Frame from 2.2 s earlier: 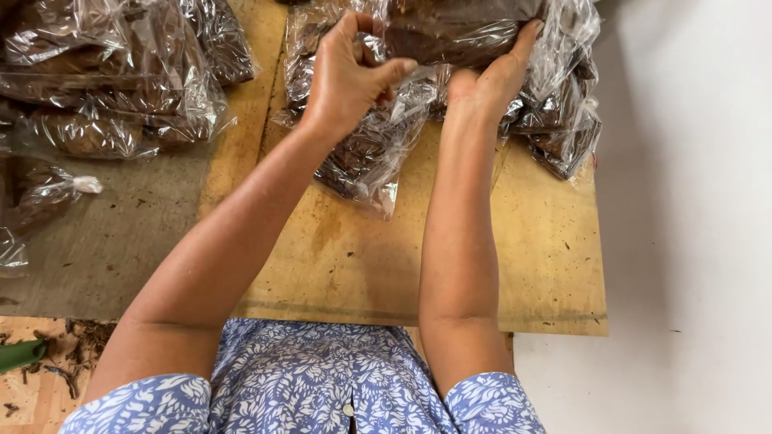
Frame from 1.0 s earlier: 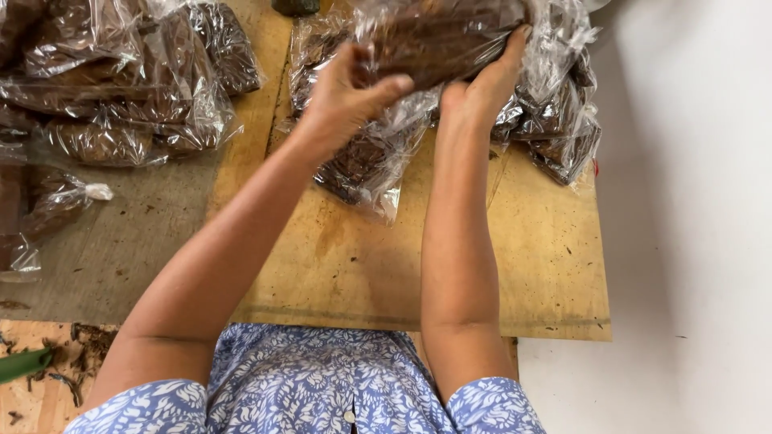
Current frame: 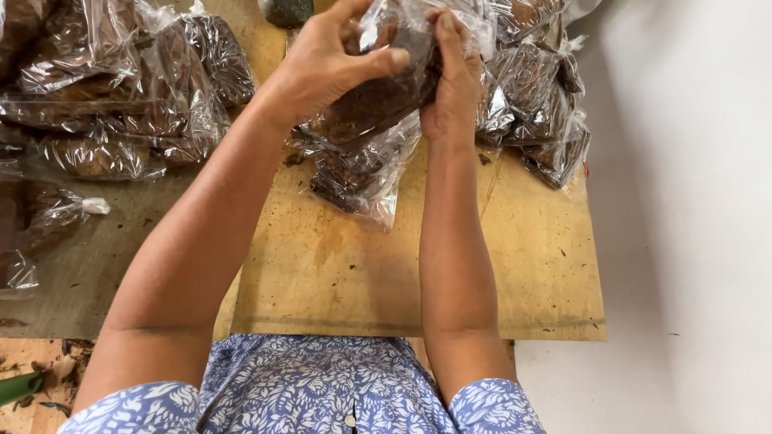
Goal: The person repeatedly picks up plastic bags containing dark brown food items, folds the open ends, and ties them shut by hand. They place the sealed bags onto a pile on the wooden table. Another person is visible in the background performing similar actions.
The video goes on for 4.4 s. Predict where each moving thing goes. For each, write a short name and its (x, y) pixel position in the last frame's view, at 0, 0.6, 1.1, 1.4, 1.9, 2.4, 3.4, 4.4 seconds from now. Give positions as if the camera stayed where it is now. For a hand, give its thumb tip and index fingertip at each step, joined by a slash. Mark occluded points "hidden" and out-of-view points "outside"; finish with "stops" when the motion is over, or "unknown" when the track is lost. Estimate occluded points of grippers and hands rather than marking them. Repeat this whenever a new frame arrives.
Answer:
clear plastic bag of dark brown food: (380, 87) (368, 112) (352, 119) (361, 120) (358, 140) (365, 151) (357, 152) (379, 160)
left hand: (400, 59)/(388, 21) (388, 57)/(385, 55) (369, 71)/(368, 71) (376, 73)/(371, 76) (373, 87)/(367, 75) (388, 148)/(370, 96) (385, 150)/(366, 100) (417, 98)/(426, 122)
right hand: (441, 20)/(430, 23) (480, 36)/(449, 1) outside (434, 27)/(425, 32) (378, 36)/(373, 51) (357, 71)/(352, 78) (354, 70)/(346, 75) (384, 31)/(371, 50)

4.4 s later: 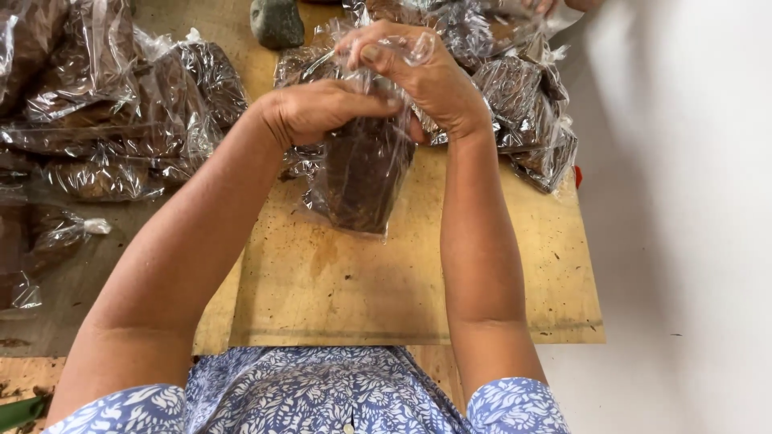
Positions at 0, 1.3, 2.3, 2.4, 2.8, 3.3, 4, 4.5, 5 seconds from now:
clear plastic bag of dark brown food: (364, 169) (321, 142) (490, 138) (416, 153) (393, 126) (384, 103) (385, 99) (387, 93) (385, 91)
left hand: (398, 109)/(409, 131) (374, 81)/(376, 106) (421, 59)/(428, 57) (394, 60)/(407, 54) (394, 80)/(405, 84) (399, 19)/(399, 18) (402, 17)/(405, 18) (395, 29)/(395, 42) (394, 20)/(392, 29)
right hand: (362, 49)/(352, 67) (378, 95)/(339, 31) (395, 93)/(377, 103) (392, 79)/(377, 81) (391, 62)/(387, 57) (421, 14)/(423, 8) (405, 32)/(409, 32) (411, 35)/(407, 24) (410, 34)/(407, 21)

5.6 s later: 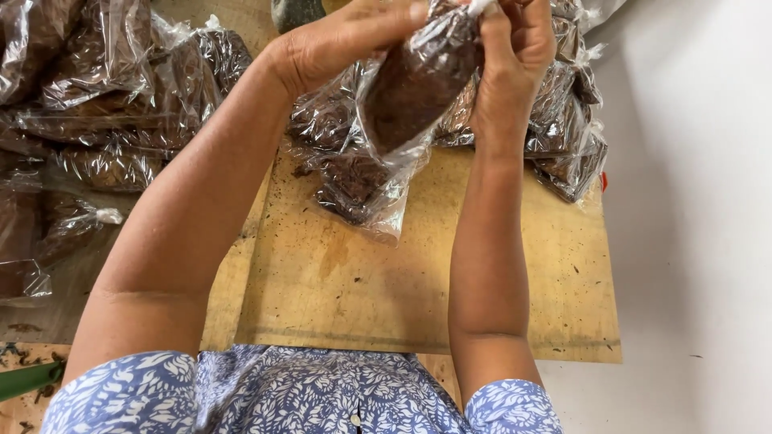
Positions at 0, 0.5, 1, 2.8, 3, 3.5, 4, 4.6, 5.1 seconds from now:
clear plastic bag of dark brown food: (416, 87) (411, 110) (403, 120) hidden hidden hidden hidden hidden hidden
clear plastic bag of dark brown food: (323, 111) (323, 111) (323, 111) (323, 111) (323, 111) (323, 111) (323, 111) (321, 85) (355, 65)
left hand: (420, 14)/(461, 14) (429, 109)/(435, 87) (415, 117)/(422, 102) (304, 91)/(276, 39) (297, 118)/(280, 73) (231, 81)/(222, 50) (343, 80)/(316, 76) (340, 109)/(332, 82) (342, 67)/(353, 38)
right hand: (487, 12)/(488, 10) (499, 15)/(498, 7) (485, 17)/(484, 15) (432, 109)/(427, 109) (433, 110)/(427, 110) (433, 110)/(428, 110) (436, 109)/(427, 110) (435, 111)/(427, 112) (443, 96)/(436, 99)

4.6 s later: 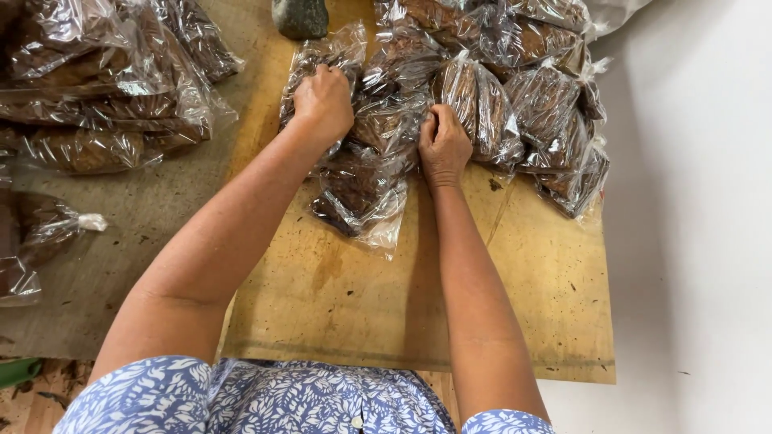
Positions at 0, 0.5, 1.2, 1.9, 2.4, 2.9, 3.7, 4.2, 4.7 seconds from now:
clear plastic bag of dark brown food: (321, 90) (358, 92) hidden (411, 174) (491, 102) (486, 152) (352, 171) (331, 163) (349, 209)
left hand: (339, 112)/(332, 84) (342, 73)/(355, 43) (387, 40)/(384, 40) (417, 31)/(413, 27) (419, 63)/(410, 62) (391, 44)/(390, 21) (362, 84)/(362, 101) (376, 93)/(377, 104) (395, 68)/(402, 78)
right hand: (436, 118)/(428, 119) (445, 104)/(437, 107) (438, 57)/(425, 43) (470, 31)/(462, 41) (535, 66)/(526, 73) (510, 53)/(498, 50) (346, 144)/(351, 110) (346, 146)/(348, 113) (427, 97)/(449, 50)

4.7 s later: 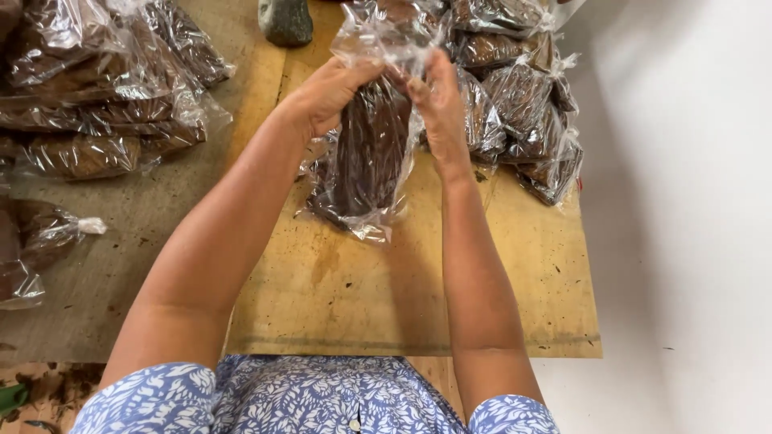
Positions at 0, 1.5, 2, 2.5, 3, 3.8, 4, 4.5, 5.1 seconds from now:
clear plastic bag of dark brown food: (372, 151) (378, 181) (368, 177) (341, 152) (314, 106) (374, 168) (365, 153) (369, 111) (371, 108)
left hand: (383, 66)/(389, 76) (420, 137)/(423, 107) (413, 116)/(416, 129) (405, 96)/(401, 108) (386, 59)/(377, 53) (395, 84)/(405, 77) (399, 96)/(408, 80) (395, 39)/(385, 36) (392, 32)/(394, 25)
right hand: (415, 87)/(431, 49) (381, 72)/(365, 89) (441, 16)/(422, 26) (362, 62)/(353, 47) (388, 77)/(384, 77) (382, 94)/(384, 81) (395, 77)/(392, 73) (407, 43)/(404, 41) (386, 52)/(396, 44)

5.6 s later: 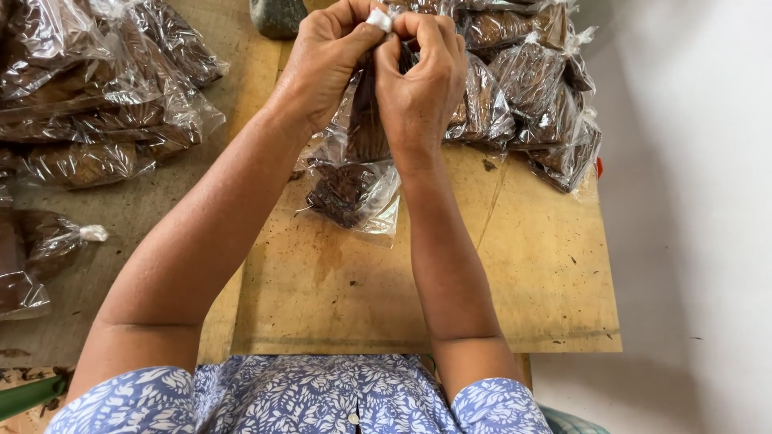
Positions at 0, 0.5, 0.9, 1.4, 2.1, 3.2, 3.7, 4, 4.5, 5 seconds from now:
clear plastic bag of dark brown food: (368, 108) (380, 123) (381, 118) (376, 116) (392, 113) (182, 17) (32, 16) (55, 19) outside outside
left hand: (389, 24)/(389, 24) (391, 35)/(388, 43) (396, 47)/(394, 47) (402, 26)/(399, 22) (417, 98)/(406, 54) outside outside outside (327, 78)/(315, 64) (348, 105)/(332, 103)
right hand: (392, 40)/(393, 34) (401, 41)/(396, 38) (405, 46)/(399, 38) (399, 41)/(400, 33) (430, 17)/(427, 20) (351, 99)/(359, 74) (352, 105)/(354, 85) (350, 105)/(360, 76) (390, 97)/(413, 72) (383, 102)/(405, 75)

